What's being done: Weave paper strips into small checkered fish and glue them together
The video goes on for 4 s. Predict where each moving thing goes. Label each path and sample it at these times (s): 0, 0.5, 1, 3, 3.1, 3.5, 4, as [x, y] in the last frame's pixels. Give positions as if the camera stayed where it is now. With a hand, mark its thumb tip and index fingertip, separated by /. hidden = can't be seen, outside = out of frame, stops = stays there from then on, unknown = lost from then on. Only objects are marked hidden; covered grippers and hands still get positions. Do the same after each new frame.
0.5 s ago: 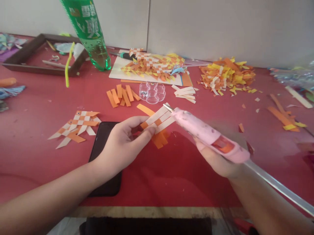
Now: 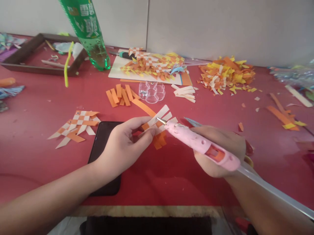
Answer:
orange and cream woven paper piece: [156, 125] [157, 126] [158, 125] [152, 118] [153, 117] [158, 120] [170, 135]
pink hot glue gun: [201, 144] [203, 144] [206, 143] [221, 110] [207, 108] [195, 115] [190, 113]
left hand: [156, 130]/[158, 123] [156, 131]/[157, 123] [156, 130]/[157, 124] [146, 118]/[148, 112] [144, 117]/[149, 116] [152, 122]/[155, 119] [166, 139]/[173, 137]
right hand: [191, 144]/[187, 137] [195, 141]/[197, 146] [202, 140]/[203, 146] [202, 123]/[204, 131] [198, 118]/[203, 123] [193, 120]/[199, 126] [180, 156]/[178, 146]

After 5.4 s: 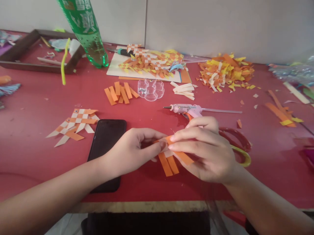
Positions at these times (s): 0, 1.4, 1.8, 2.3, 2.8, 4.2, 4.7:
orange and cream woven paper piece: [169, 151] [169, 151] [169, 152] [168, 145] [174, 133] [171, 134] [170, 134]
left hand: [168, 143]/[174, 145] [168, 143]/[176, 141] [168, 142]/[176, 140] [165, 132]/[167, 139] [164, 134]/[167, 132] [164, 132]/[162, 134] [165, 134]/[167, 137]
right hand: [180, 147]/[172, 148] [184, 151]/[171, 152] [184, 152]/[171, 151] [190, 163]/[176, 145] [181, 136]/[182, 140] [180, 136]/[180, 139] [176, 137]/[177, 140]

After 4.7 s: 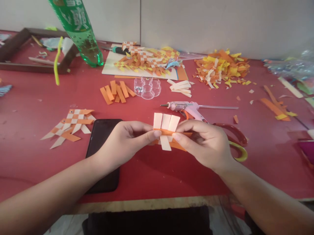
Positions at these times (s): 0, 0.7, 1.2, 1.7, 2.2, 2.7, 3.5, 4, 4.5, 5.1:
orange and cream woven paper piece: [167, 132] [167, 141] [164, 141] [163, 137] [172, 128] [163, 139] [163, 145] [163, 140] [165, 137] [156, 129]
left hand: [162, 132]/[164, 134] [168, 145]/[166, 142] [166, 144]/[163, 144] [161, 138]/[154, 139] [148, 119]/[148, 120] [156, 126]/[150, 117] [164, 136]/[157, 117] [139, 110]/[144, 112] [164, 141]/[159, 127] [155, 127]/[154, 118]
right hand: [173, 134]/[174, 137] [171, 141]/[177, 147] [170, 143]/[172, 147] [172, 138]/[174, 143] [180, 129]/[181, 135] [171, 143]/[173, 146] [169, 146]/[173, 151] [169, 143]/[174, 148] [171, 137]/[172, 128] [190, 113]/[197, 120]

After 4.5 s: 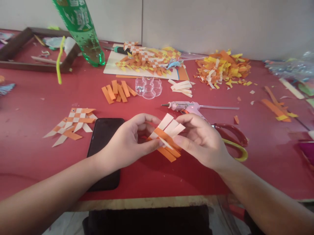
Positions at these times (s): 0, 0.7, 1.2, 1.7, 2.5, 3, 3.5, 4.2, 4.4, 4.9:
orange and cream woven paper piece: [166, 136] [157, 128] [152, 114] [153, 118] [154, 117] [154, 117] [155, 117] [162, 129] [163, 134] [163, 137]
pink hot glue gun: [188, 108] [189, 107] [195, 122] [203, 145] [204, 143] [204, 143] [201, 104] [196, 110] [195, 108] [195, 108]
left hand: [165, 141]/[161, 127] [157, 126]/[156, 117] [148, 119]/[142, 114] [153, 122]/[146, 120] [153, 123]/[146, 121] [153, 123]/[151, 118] [153, 122]/[150, 120] [162, 132]/[157, 133] [164, 138]/[159, 136] [168, 140]/[164, 146]
right hand: [172, 136]/[173, 128] [191, 112]/[197, 120] unknown

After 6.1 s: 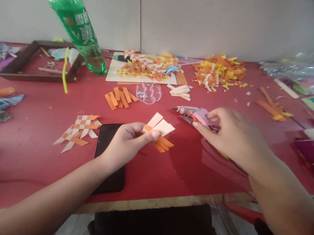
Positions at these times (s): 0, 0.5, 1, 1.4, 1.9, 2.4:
orange and cream woven paper piece: [158, 131] [157, 128] [151, 125] [147, 121] [146, 124] [146, 124]
pink hot glue gun: [197, 114] [221, 110] stops
scissors with red and yellow handles: [192, 123] [192, 123] [211, 133] [204, 158] [194, 154] [194, 155]
left hand: [159, 132]/[158, 138] [155, 131]/[154, 130] [157, 130]/[148, 130] [153, 125]/[149, 128] [154, 128]/[154, 131] [155, 128]/[154, 132]
right hand: [195, 125]/[206, 122] [230, 119]/[230, 114] [225, 148]/[218, 137] [197, 165]/[208, 155] [195, 163]/[205, 153] [191, 165]/[203, 153]

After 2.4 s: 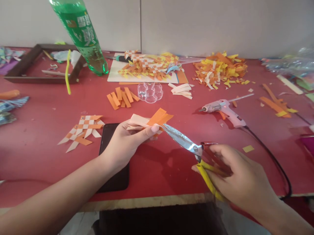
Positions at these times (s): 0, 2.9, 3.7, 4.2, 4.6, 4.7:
orange and cream woven paper piece: [150, 123] [154, 130] [153, 130] [161, 137] [161, 134] [163, 135]
scissors with red and yellow handles: [198, 152] hidden [212, 149] [208, 121] [204, 116] [200, 116]
orange paper strip offcut: hidden hidden [170, 134] [177, 148] [182, 130] [176, 127]
left hand: [159, 126]/[157, 130] [162, 135]/[161, 137] [163, 133]/[162, 138] [170, 144]/[168, 139] [169, 142]/[164, 133] [169, 141]/[164, 133]

